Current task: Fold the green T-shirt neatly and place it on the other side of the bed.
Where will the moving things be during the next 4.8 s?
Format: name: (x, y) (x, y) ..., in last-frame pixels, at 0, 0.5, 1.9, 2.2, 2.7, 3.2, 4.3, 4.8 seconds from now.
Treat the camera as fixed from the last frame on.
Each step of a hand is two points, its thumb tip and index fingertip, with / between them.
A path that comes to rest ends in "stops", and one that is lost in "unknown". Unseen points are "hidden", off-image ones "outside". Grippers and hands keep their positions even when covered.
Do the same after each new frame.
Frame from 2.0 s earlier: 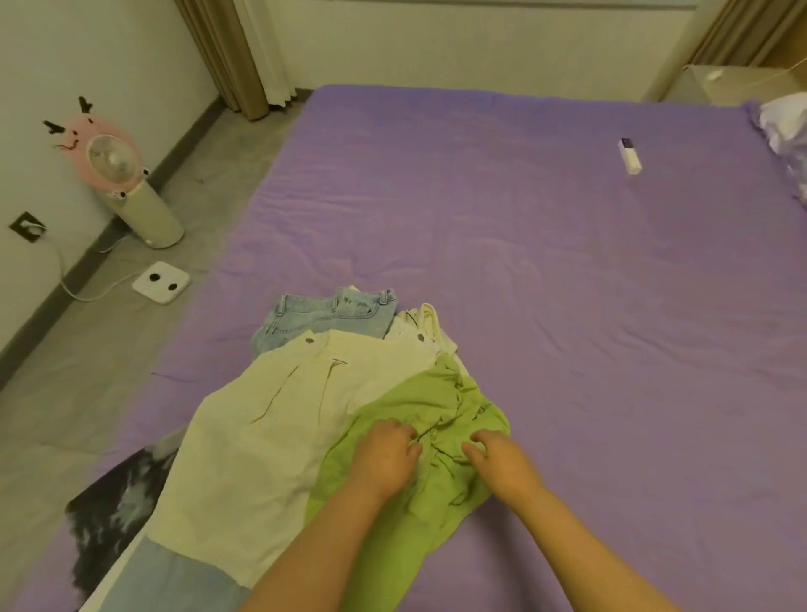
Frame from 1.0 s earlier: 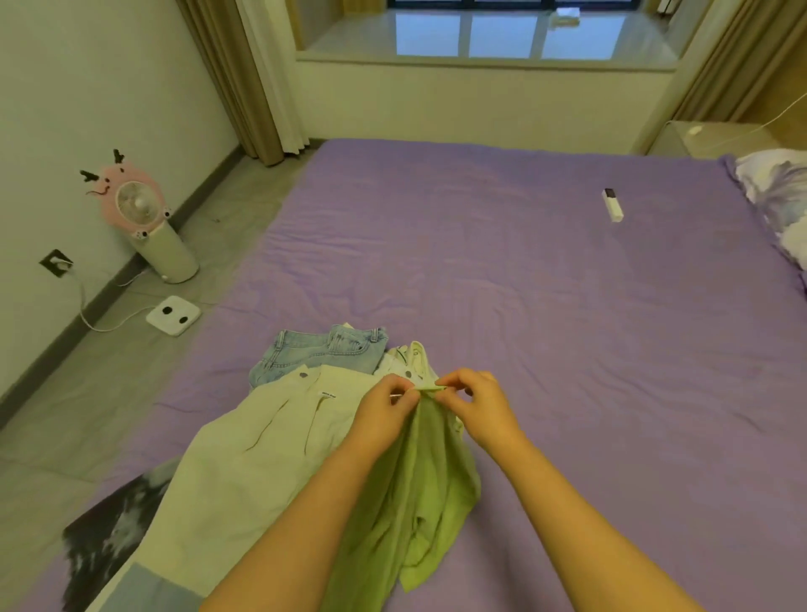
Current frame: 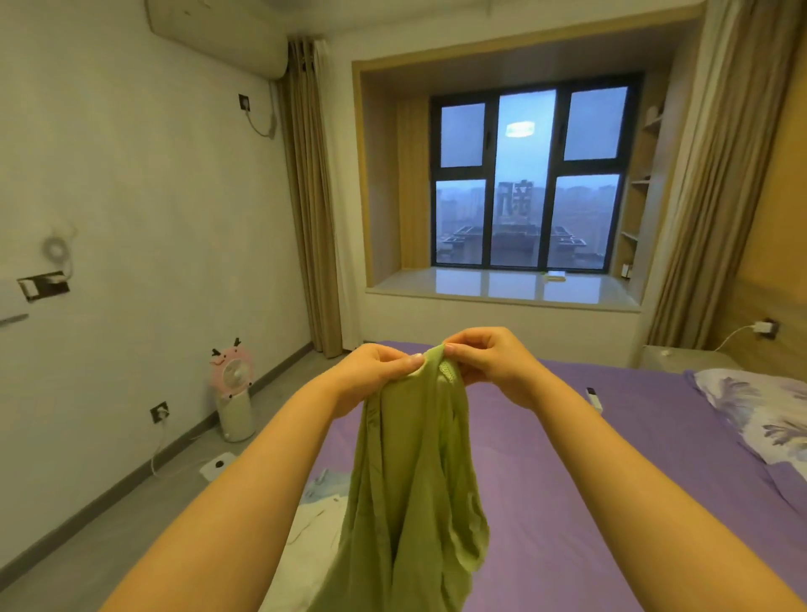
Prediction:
green T-shirt: (410, 505) (404, 581) outside outside outside outside outside outside
left hand: (427, 354)/(426, 378) (382, 346)/(389, 350) (540, 381)/(549, 389) (586, 395)/(585, 406) (794, 406)/(770, 376) (765, 386)/(749, 409) (599, 414)/(583, 403) (637, 472)/(622, 479)
right hand: (442, 348)/(435, 352) (440, 411)/(434, 412) (736, 471)/(727, 470) (803, 428)/(799, 440) outside (766, 470)/(771, 444) outside outside

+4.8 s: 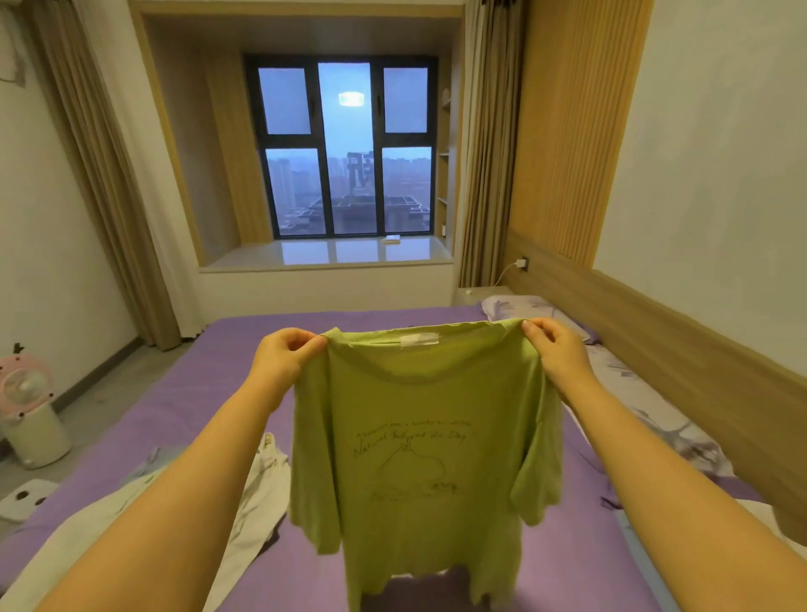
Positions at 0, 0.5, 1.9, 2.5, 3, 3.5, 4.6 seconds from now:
green T-shirt: (422, 467) (445, 515) (441, 546) (435, 512) (446, 510) (452, 508) (437, 531)
left hand: (326, 335)/(321, 343) (331, 330)/(337, 332) (374, 439)/(373, 440) (424, 461)/(428, 454) (479, 461)/(488, 455) (476, 447)/(478, 449) (528, 505)/(525, 501)
right hand: (523, 322)/(517, 326) (584, 344)/(573, 355) (467, 436)/(467, 441) (479, 469)/(482, 467) (487, 478)/(494, 469) (523, 484)/(530, 480) (539, 490)/(544, 480)

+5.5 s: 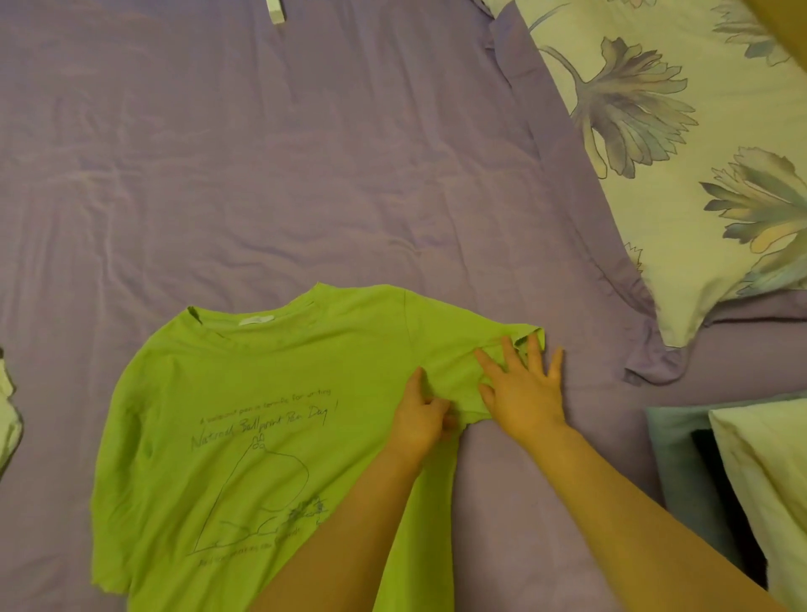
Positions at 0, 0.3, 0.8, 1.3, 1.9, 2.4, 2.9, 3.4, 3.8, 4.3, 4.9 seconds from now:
green T-shirt: (290, 511) (288, 516) (288, 516) (266, 510) (217, 500) (212, 503) (194, 505) (168, 510) (193, 501) (191, 500) (200, 494)
left hand: (444, 404)/(419, 370) (379, 419)/(368, 394) (139, 462)/(151, 443) (120, 427)/(125, 419) (50, 411)/(34, 428) (8, 442)/(7, 447) outside outside outside outside outside
right hand: (479, 383)/(475, 347) (404, 394)/(404, 355) (201, 435)/(207, 403) (105, 391)/(102, 379) (70, 356)/(85, 357) (70, 372)/(71, 363) (65, 379)/(54, 372) (40, 353)/(51, 357) (41, 381)/(49, 376) (47, 351)/(78, 362) (66, 445)/(93, 407)

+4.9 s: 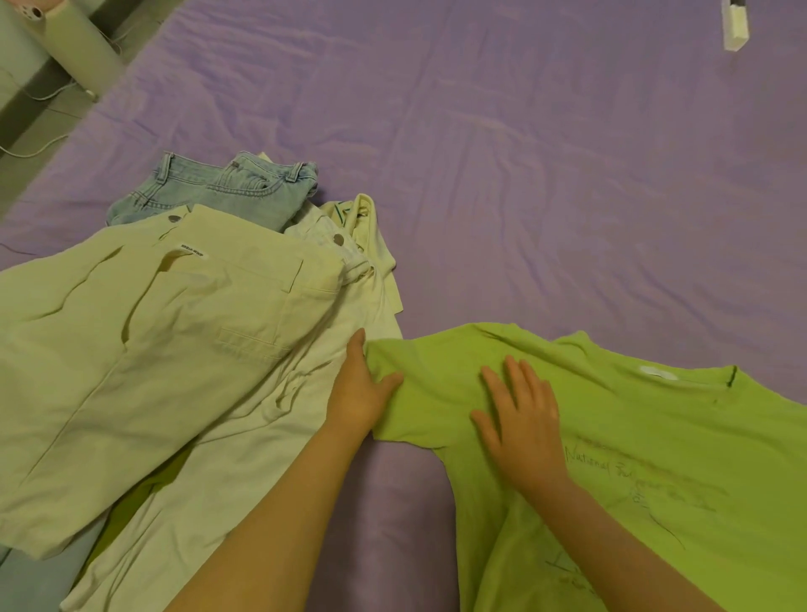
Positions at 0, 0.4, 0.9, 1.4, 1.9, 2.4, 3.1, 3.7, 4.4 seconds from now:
green T-shirt: (630, 549) (615, 571) (610, 557) (614, 556) (614, 556) (643, 571) (634, 577) outside (609, 594)
left hand: (396, 369)/(361, 329) (364, 388)/(342, 347) (520, 367)/(519, 336) (521, 378)/(506, 319) (478, 525)/(469, 470) outside outside outside outside
right hand: (476, 406)/(488, 375) (485, 381)/(500, 339) (579, 352)/(570, 335) (552, 386)/(556, 343) (516, 551)/(525, 493) outside outside outside outside

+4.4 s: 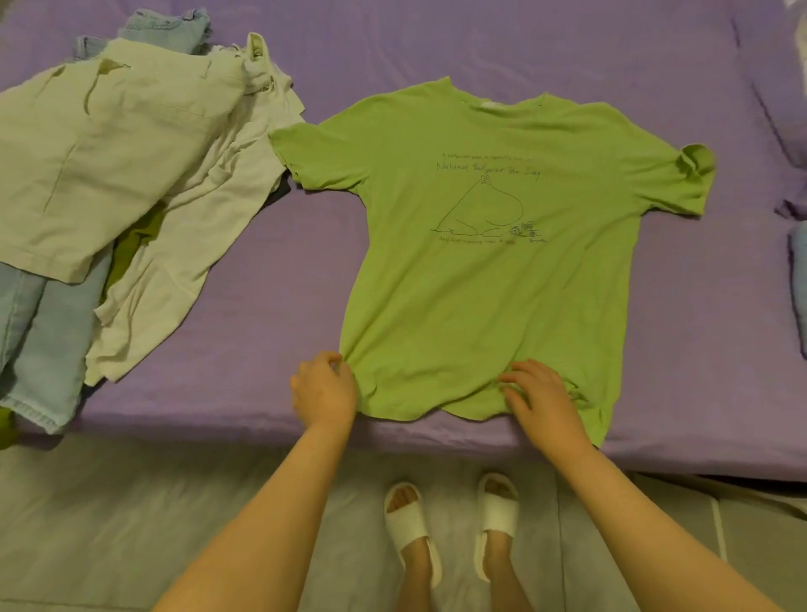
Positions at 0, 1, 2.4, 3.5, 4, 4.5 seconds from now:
green T-shirt: (489, 252) (490, 262) (476, 277) (476, 277) (487, 247) (498, 233)
left hand: (338, 365)/(335, 361) (585, 370)/(589, 358) (605, 326)/(605, 305) (615, 218)/(608, 186) (631, 194)/(625, 152) (645, 189)/(623, 132)
right hand: (510, 393)/(503, 381) (652, 395)/(660, 385) (662, 340)/(644, 311) (658, 216)/(669, 195) (708, 158)/(700, 162) (696, 170)/(710, 178)

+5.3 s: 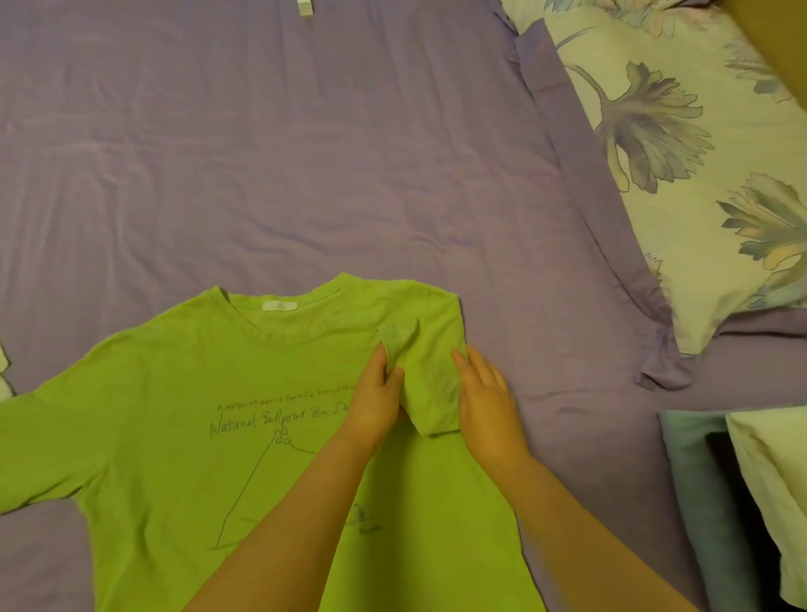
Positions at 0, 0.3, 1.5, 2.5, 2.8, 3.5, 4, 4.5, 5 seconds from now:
green T-shirt: (296, 511) (294, 519) (269, 514) (335, 484) (353, 500) (353, 500) (353, 500) (341, 510) (340, 508)
left hand: (400, 368)/(407, 334) (366, 383)/(335, 346) outside (86, 426)/(103, 393) (161, 444)/(153, 388) (119, 554)/(78, 502) outside outside outside
right hand: (464, 384)/(454, 345) (417, 402)/(428, 359) (72, 466)/(93, 412) (169, 374)/(191, 339) (171, 424)/(182, 358) (202, 544)/(230, 481) outside outside outside

